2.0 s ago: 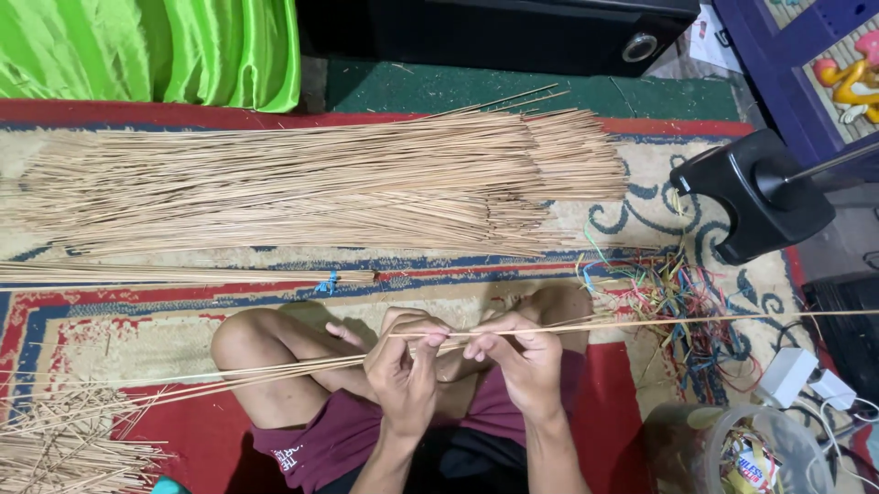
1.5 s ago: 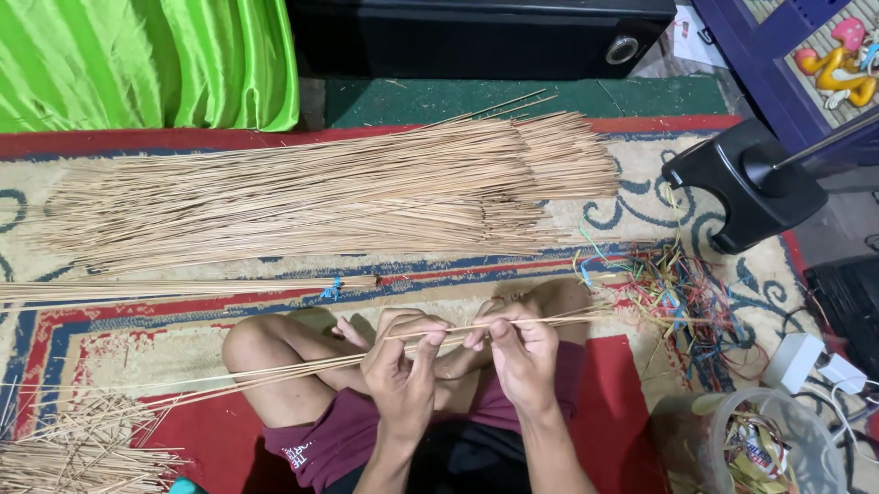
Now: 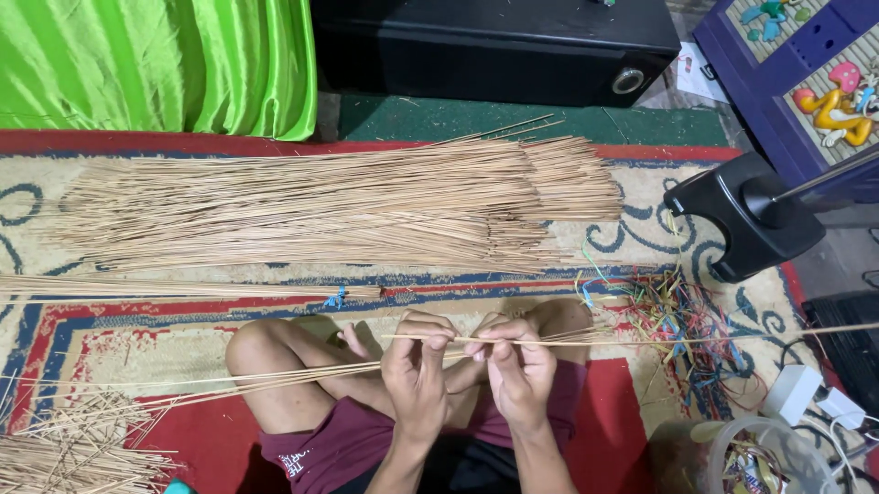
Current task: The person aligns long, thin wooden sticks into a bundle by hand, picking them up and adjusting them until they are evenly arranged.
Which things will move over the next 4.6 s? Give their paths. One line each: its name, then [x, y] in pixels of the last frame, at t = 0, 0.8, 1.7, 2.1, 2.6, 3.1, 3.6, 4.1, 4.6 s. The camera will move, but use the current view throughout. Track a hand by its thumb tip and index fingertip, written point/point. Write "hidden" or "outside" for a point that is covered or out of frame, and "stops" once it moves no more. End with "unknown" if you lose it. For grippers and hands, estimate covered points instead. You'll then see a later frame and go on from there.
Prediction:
long thin wooden stick: [629, 342] [592, 320] [605, 316] [590, 323] [600, 324] [610, 320] [605, 332] [617, 329] [584, 332]
left hand: [436, 333]/[449, 338] [435, 334]/[433, 337] [392, 341]/[413, 345] [392, 333]/[406, 336] [394, 324]/[405, 329] [421, 326]/[438, 324] [421, 316]/[432, 321] [439, 323]/[437, 320] [439, 324]/[439, 324]
right hand: [500, 347]/[486, 338] [472, 343]/[468, 351] [535, 325]/[526, 324] [520, 324]/[512, 330] [514, 321]/[507, 325] [513, 323]/[503, 324] [501, 326]/[494, 326] [504, 324]/[494, 322] [495, 328]/[476, 325]

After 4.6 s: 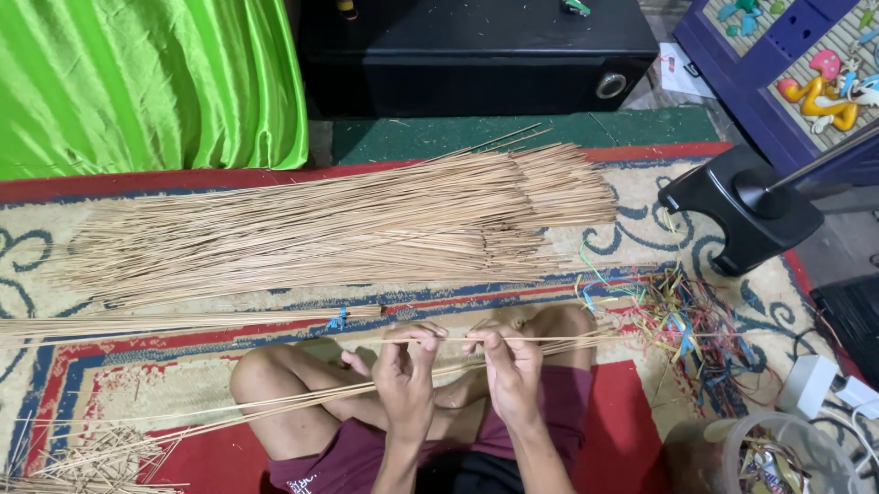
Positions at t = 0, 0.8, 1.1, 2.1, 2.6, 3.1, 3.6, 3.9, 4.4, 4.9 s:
long thin wooden stick: [577, 338] [576, 332] [546, 329] [558, 327] [554, 317] [531, 324] [533, 325] [511, 326] [498, 330] [517, 336]
left hand: [432, 338]/[433, 337] [427, 333]/[429, 334] [433, 332]/[434, 333] [412, 318]/[416, 324] [433, 329]/[437, 325] [426, 327]/[434, 324] [424, 330]/[433, 326] [426, 329]/[436, 327] [441, 333]/[446, 331] [436, 329]/[446, 329]
right hand: [490, 338]/[471, 337] [500, 334]/[489, 333] [499, 328]/[488, 330] [487, 320]/[470, 321] [502, 316]/[484, 318] [506, 322]/[490, 321] [499, 323]/[485, 324] [494, 326]/[485, 322] [479, 332]/[475, 329] [484, 334]/[474, 330]

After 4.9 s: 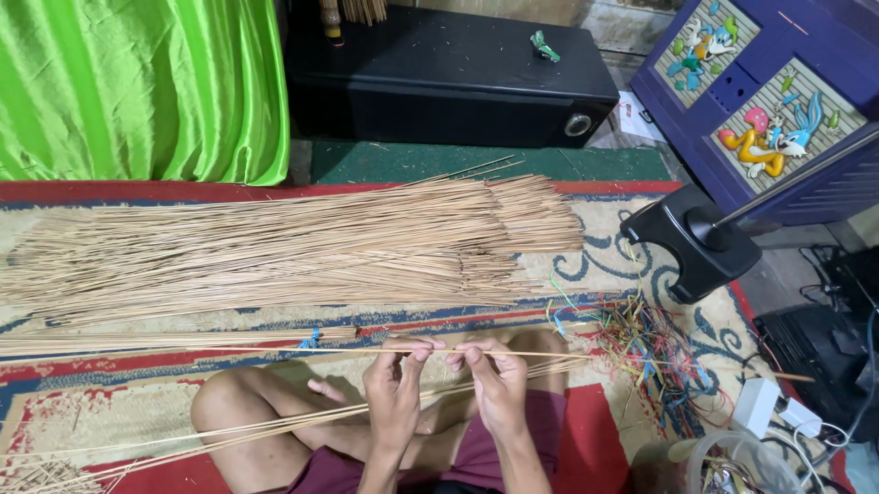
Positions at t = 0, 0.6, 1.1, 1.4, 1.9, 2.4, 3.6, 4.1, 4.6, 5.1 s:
long thin wooden stick: [501, 353] [495, 346] [474, 347] [472, 349] [475, 349] [457, 338] [463, 334] [446, 335] [442, 337] [427, 339]
left hand: [424, 346]/[433, 346] [417, 343]/[409, 337] [393, 340]/[384, 345] [388, 341]/[381, 346] [406, 344]/[385, 346] [423, 336]/[406, 337] [417, 331]/[397, 335] [412, 331]/[392, 337] [412, 334]/[391, 333] [402, 335]/[384, 333]
right hand: [469, 352]/[458, 348] [469, 346]/[458, 343] [454, 350]/[448, 345] [452, 355]/[447, 347] [467, 347]/[457, 347] [484, 337]/[475, 330] [454, 341]/[454, 334] [452, 342]/[450, 338] [468, 333]/[457, 334] [472, 337]/[470, 321]

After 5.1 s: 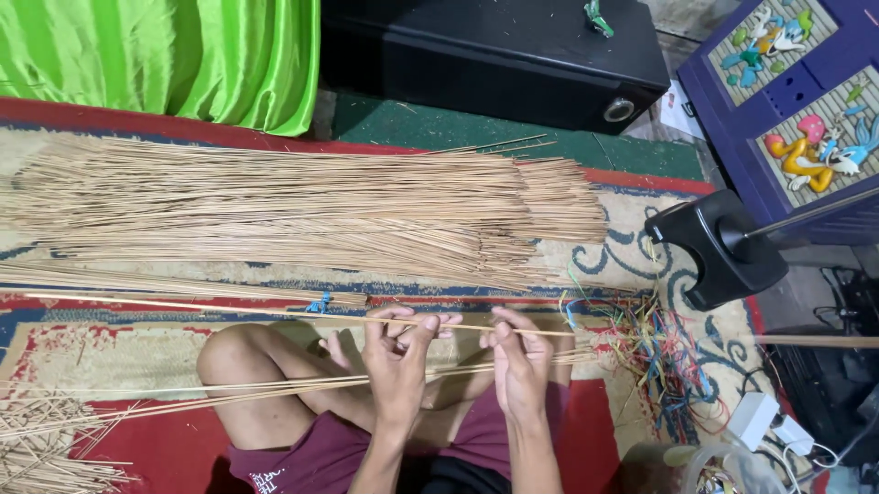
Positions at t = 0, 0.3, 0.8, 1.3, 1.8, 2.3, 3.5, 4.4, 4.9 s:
long thin wooden stick: [453, 325] [423, 321] [435, 325] [410, 323] [399, 323] [385, 322] [382, 321] [389, 318] [397, 323]
left hand: [431, 320]/[412, 315] [411, 313]/[391, 312] [425, 319]/[403, 318] [410, 317]/[404, 318] [422, 318]/[418, 320] [417, 318]/[403, 319] [437, 320]/[426, 320] stops
right hand: [498, 328]/[497, 310] [498, 324]/[496, 310] [491, 327]/[487, 308] [502, 323]/[490, 307] [497, 324]/[492, 310] [498, 323]/[495, 308] [486, 323]/[483, 316] [489, 322]/[478, 312] [492, 328]/[486, 319]

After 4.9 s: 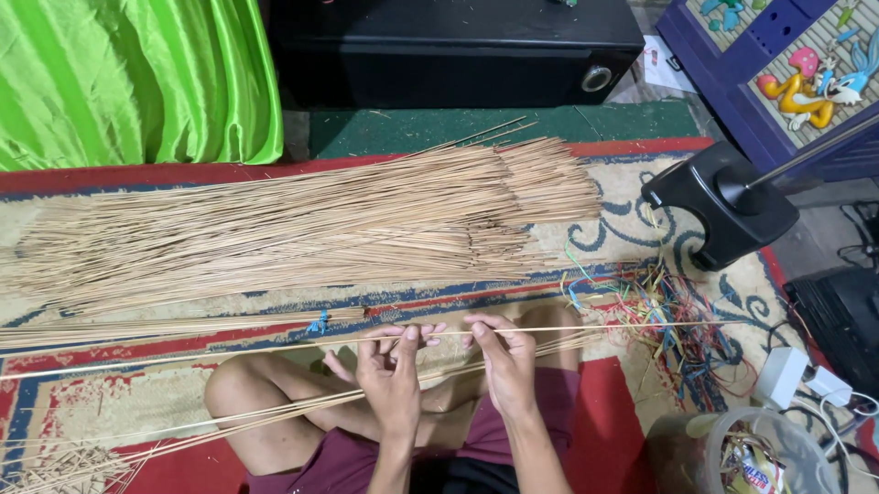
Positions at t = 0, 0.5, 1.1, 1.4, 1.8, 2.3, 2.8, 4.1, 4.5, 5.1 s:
long thin wooden stick: [378, 338] [403, 339] [360, 354] [367, 345] [363, 340] [363, 336] [357, 338] [357, 340] [350, 339] [351, 342]
left hand: [411, 331]/[404, 329] [397, 326]/[392, 332] [427, 335]/[430, 340] [418, 334]/[417, 336] [399, 332]/[402, 346] [410, 333]/[416, 331] [392, 333]/[397, 339] [419, 334]/[397, 335] [413, 331]/[392, 332] [396, 334]/[392, 330]
right hand: [476, 327]/[470, 319] [467, 336]/[459, 333] [472, 330]/[474, 333] [477, 330]/[463, 330] [478, 329]/[460, 328] [470, 329]/[455, 329] [472, 327]/[457, 328] [473, 337]/[462, 331] [480, 327]/[467, 324] [486, 324]/[477, 306]

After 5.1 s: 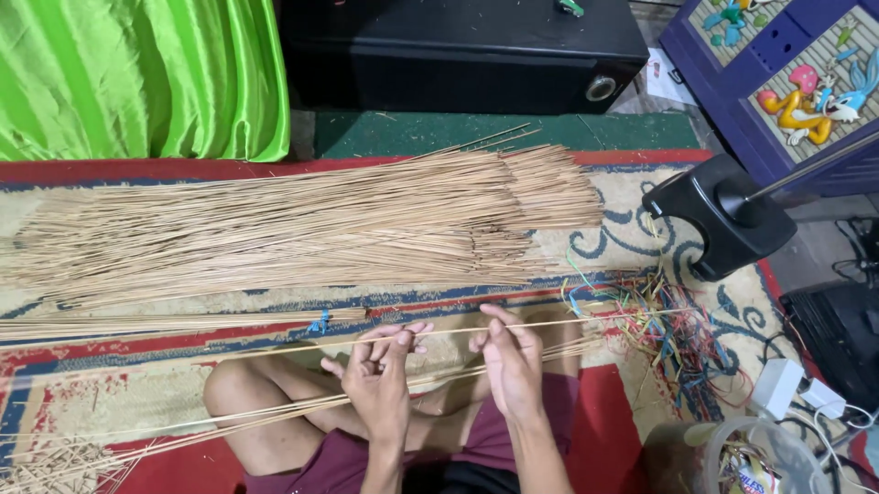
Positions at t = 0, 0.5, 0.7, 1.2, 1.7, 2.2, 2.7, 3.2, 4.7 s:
long thin wooden stick: [357, 340] [353, 337] [350, 337] [350, 343] [350, 343] [341, 344] [287, 325] [301, 326] [295, 332]
left hand: [404, 333]/[400, 329] [396, 331]/[402, 325] [393, 331]/[399, 331] [403, 331]/[411, 339] [402, 332]/[408, 342] [396, 333]/[396, 355] [408, 321]/[413, 323] [418, 327]/[419, 325] [431, 321]/[438, 320]
right hand: [492, 326]/[483, 308] [495, 323]/[489, 308] [495, 327]/[487, 313] [485, 329]/[472, 329] [493, 328]/[487, 318] [487, 333]/[476, 334] [479, 314]/[469, 312] [468, 324]/[459, 333] [478, 315]/[464, 311]

